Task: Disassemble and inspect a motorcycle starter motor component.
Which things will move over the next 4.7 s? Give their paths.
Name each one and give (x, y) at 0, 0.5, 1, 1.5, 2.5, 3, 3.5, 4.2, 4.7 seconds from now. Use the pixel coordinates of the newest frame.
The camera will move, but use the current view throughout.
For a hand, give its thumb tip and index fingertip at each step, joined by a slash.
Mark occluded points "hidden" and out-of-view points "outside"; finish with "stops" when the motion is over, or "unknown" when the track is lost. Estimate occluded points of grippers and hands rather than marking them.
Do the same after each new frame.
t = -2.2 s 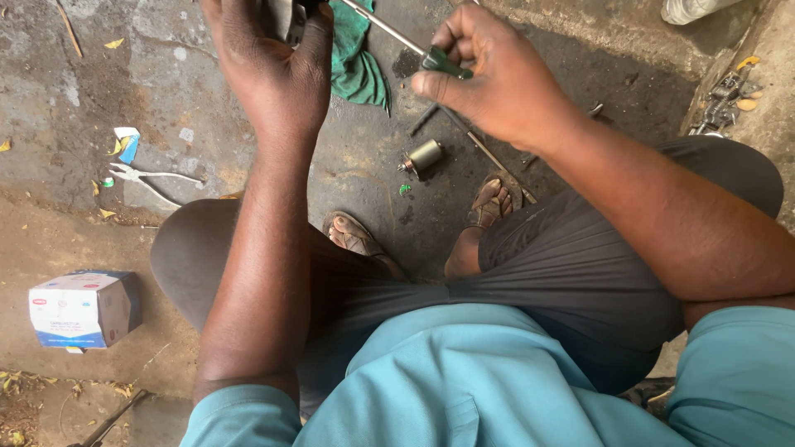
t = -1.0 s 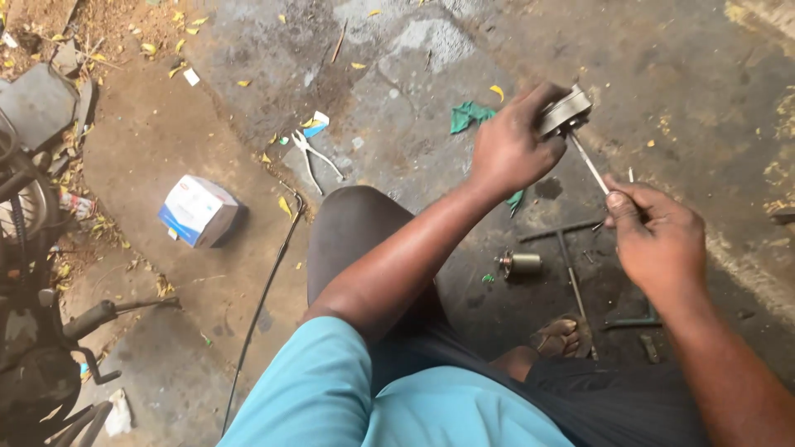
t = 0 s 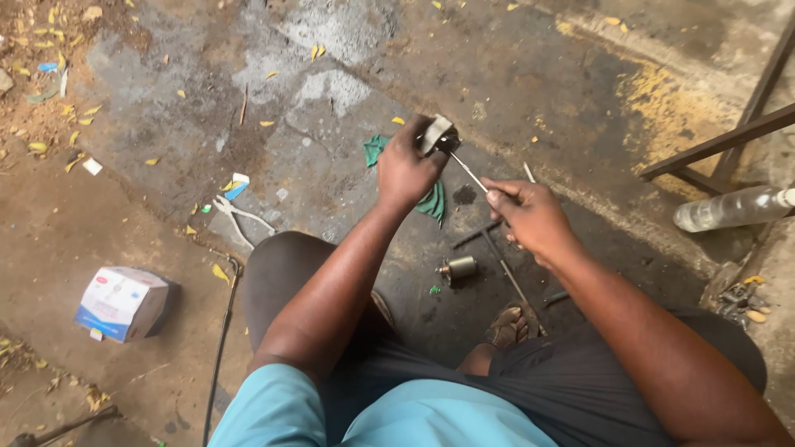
green-handled screwdriver: (482, 186) (515, 180) (496, 189) (519, 180) (425, 199) (385, 229) (402, 232) (468, 245) (483, 279)
starter motor end bracket with brush holder: (437, 135) (436, 139) (466, 176) (438, 177) (378, 107) (311, 192) (331, 299) (315, 404) (329, 397)
cylindrical starter motor housing: (461, 268) (461, 268) (461, 268) (461, 268) hidden hidden (391, 175) (437, 271) (435, 290)
left hand: (451, 145)/(435, 123) (435, 150)/(430, 125) (458, 173)/(453, 159) (427, 149)/(432, 158) (350, 102)/(361, 101) (293, 188)/(303, 183) (319, 279)/(328, 269) (308, 396)/(304, 362) (330, 386)/(320, 359)
right hand: (490, 196)/(484, 179) (494, 165)/(491, 165) (472, 176)/(464, 171) (503, 152)/(483, 162) (440, 212)/(440, 199) (396, 245)/(398, 237) (389, 184)/(403, 166) (442, 308)/(452, 274) (444, 338)/(456, 297)

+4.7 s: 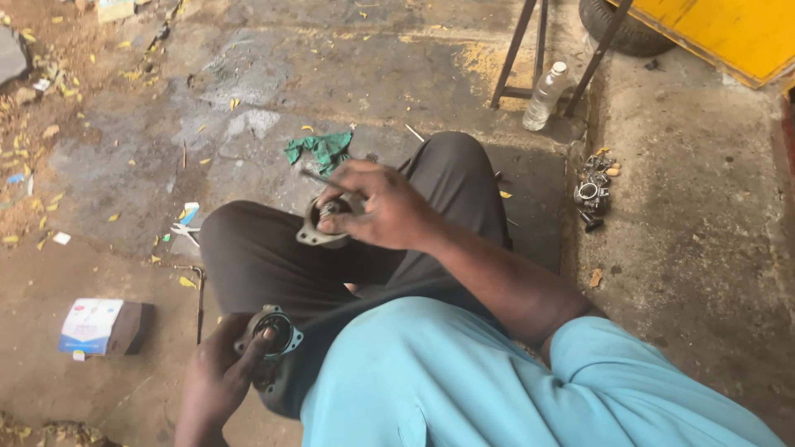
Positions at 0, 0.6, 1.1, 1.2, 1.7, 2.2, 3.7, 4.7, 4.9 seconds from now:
green-handled screwdriver: (338, 187) (295, 222) (306, 239) (306, 241) (307, 255) (307, 271) (475, 184) (459, 178) (456, 174)
starter motor end bracket with brush holder: (270, 339) (295, 304) (300, 301) (301, 301) hidden hidden (264, 265) stops
cylindrical starter motor housing: (327, 223) (305, 246) (312, 261) (311, 258) (305, 254) (311, 279) (224, 304) (208, 294) (257, 342)
copper-wound armature: (332, 210) (317, 243) (323, 259) (322, 256) (322, 247) hidden (477, 149) (462, 153) (461, 158)
left hand: (270, 332)/(261, 321) (305, 302)/(295, 301) (307, 300)/(289, 291) (306, 299)/(289, 289) (320, 268)/(302, 232) (319, 283)/(315, 251) (241, 295)/(206, 289) (234, 287)/(206, 293) (272, 336)/(248, 339)
right hand: (321, 235)/(326, 208) (295, 251)/(307, 228) (300, 263)/(308, 245) (299, 260)/(306, 244) (291, 245)/(295, 233) (295, 263)/(300, 251) (480, 157)/(474, 173) (455, 156)/(443, 150) (451, 155)/(441, 147)

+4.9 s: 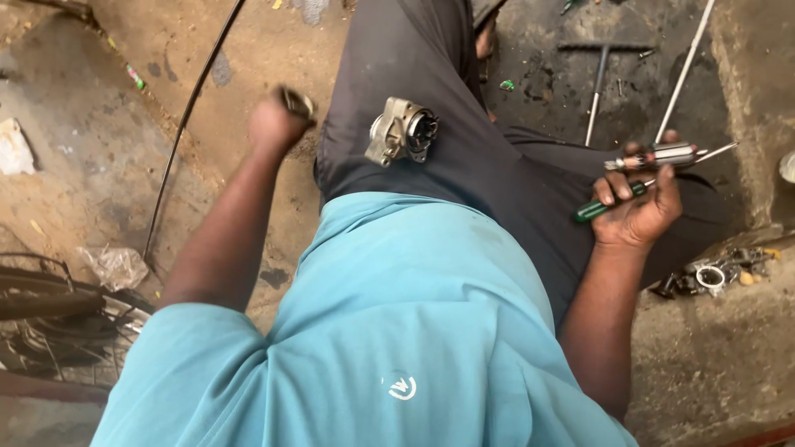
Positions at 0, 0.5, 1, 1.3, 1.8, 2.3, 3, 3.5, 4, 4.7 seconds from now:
green-handled screwdriver: (646, 185) (639, 189) (595, 212) (574, 212) (533, 213) (504, 208) (555, 224) (565, 245) (567, 246) (570, 263)
cylindrical starter motor housing: (296, 104) (308, 111) (412, 98) (480, 162) (490, 170) (486, 177) (486, 189) (490, 191) (489, 192) (491, 199)
copper-wound armature: (661, 156) (652, 160) (620, 159) (543, 191) (507, 181) (506, 186) (497, 190) (500, 192) (500, 191) (501, 199)
left hand: (315, 120)/(291, 98) (322, 117)/(304, 103) (431, 116)/(434, 65) (491, 187)/(507, 138) (498, 209)/(513, 153) (499, 210)/(514, 157) (505, 226)/(516, 180) (509, 227)/(520, 175) (521, 229)/(525, 177) (511, 239)/(520, 188)
right hand: (673, 168)/(674, 141) (675, 164)/(648, 145) (612, 182)/(647, 132) (545, 208)/(578, 165) (489, 205)/(516, 169) (501, 208)/(511, 170) (500, 206)/(503, 178) (498, 218)/(503, 189) (497, 221)/(504, 198) (496, 228)/(506, 207)

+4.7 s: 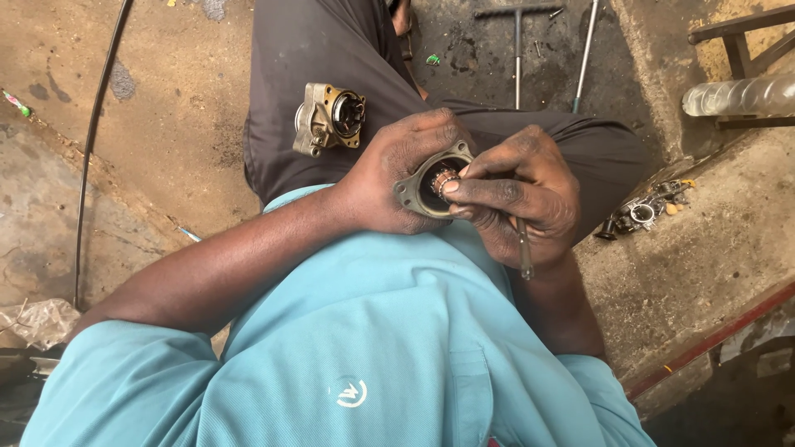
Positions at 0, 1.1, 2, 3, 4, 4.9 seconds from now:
green-handled screwdriver: (522, 238) (518, 234) (470, 214) hidden (490, 146) (488, 226)
cylindrical starter motor housing: (437, 183) (437, 179) (440, 163) (463, 169) (444, 172) (405, 123)
copper-wound armature: (445, 183) (444, 179) (460, 167) (488, 161) (471, 160) (433, 125)
left hand: (464, 220)/(465, 166) (457, 216)/(464, 163) (469, 188)/(468, 132) (460, 207)/(466, 151) (415, 199)/(452, 155) (395, 155)/(417, 97)
right hand: (444, 213)/(451, 190) (444, 204)/(453, 181) (443, 190)/(457, 146) (480, 166)/(489, 164) (483, 166)/(486, 187) (507, 224)/(509, 197)

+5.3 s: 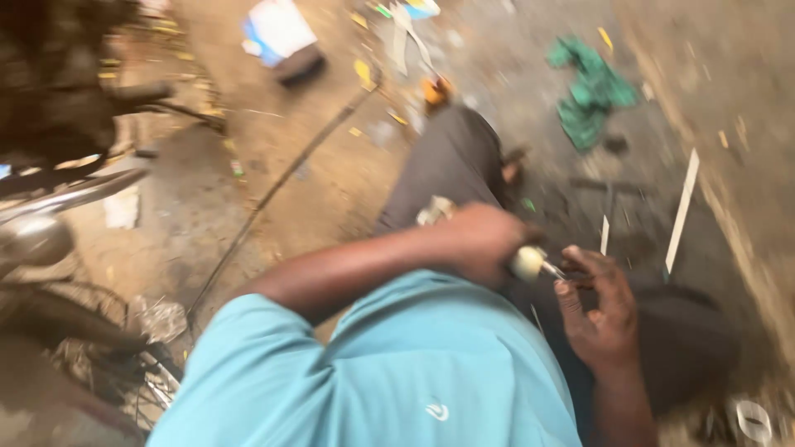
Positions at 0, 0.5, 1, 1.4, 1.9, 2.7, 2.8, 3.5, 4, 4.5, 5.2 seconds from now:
cylindrical starter motor housing: (525, 262) (509, 252) (523, 251) (517, 244) (501, 214) (512, 246) (513, 245) (529, 250) (362, 119) (358, 195) (370, 167)
copper-wound armature: (553, 269) (539, 253) (556, 255) (554, 250) (691, 265) (599, 238) (596, 240) (587, 250) (676, 269) (682, 270) (666, 263)
left hand: (506, 286)/(539, 243) (502, 276)/(517, 240) (512, 272)/(529, 242) (494, 257)/(521, 222) (502, 249)/(529, 198) (512, 291)/(541, 250) (513, 292)/(536, 254) (532, 297)/(557, 254) (374, 134)/(364, 128) (368, 205)/(352, 189) (382, 181)/(362, 164)
right hand: (561, 278)/(574, 248) (527, 258)/(533, 236) (545, 263)/(552, 242) (585, 260)/(596, 247) (724, 286)/(738, 281) (620, 267)/(639, 243) (611, 264)/(632, 243) (558, 257)/(586, 225) (709, 284)/(677, 261) (679, 278)/(685, 251) (679, 274)/(674, 248)

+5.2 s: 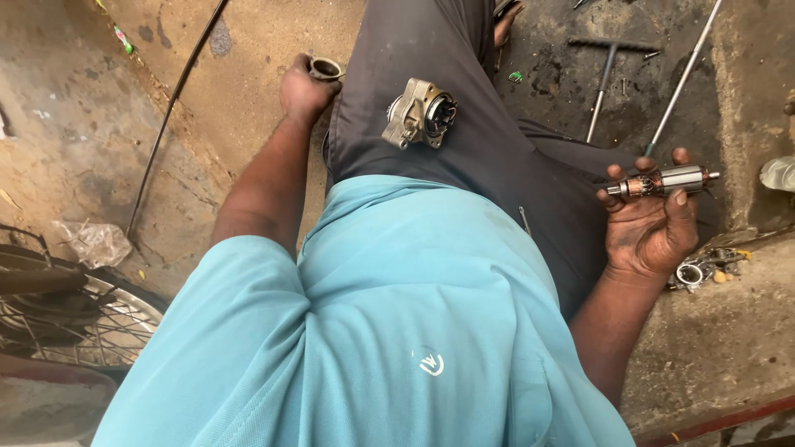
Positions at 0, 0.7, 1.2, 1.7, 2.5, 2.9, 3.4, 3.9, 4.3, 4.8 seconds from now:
starter motor end bracket with brush holder: (420, 114) (420, 114) (420, 114) (429, 115) (444, 117) (444, 117) (451, 114) (450, 121) (448, 125) (455, 109)
cylindrical starter motor housing: (324, 71) (306, 67) stops
copper-wound armature: (667, 180) (669, 181) (647, 177) (547, 140) (470, 131) (466, 132) (469, 124) (469, 128) (487, 133) (484, 132)
left hand: (341, 89)/(314, 66) (310, 88)/(285, 59) (328, 33)/(303, 14) (439, 101)/(416, 91) (447, 96)/(432, 94) (452, 102)/(435, 96) (453, 99)/(434, 96) (455, 100)/(436, 98) (445, 70)/(442, 91) (449, 67)/(457, 82)
right hand: (681, 192)/(677, 162) (684, 193)/(676, 164) (633, 176)/(662, 152) (535, 160)/(559, 124) (460, 152)/(473, 119) (457, 149)/(467, 116) (460, 143)/(483, 102) (459, 145)/(482, 111) (473, 146)/(498, 113) (471, 148)/(493, 110)

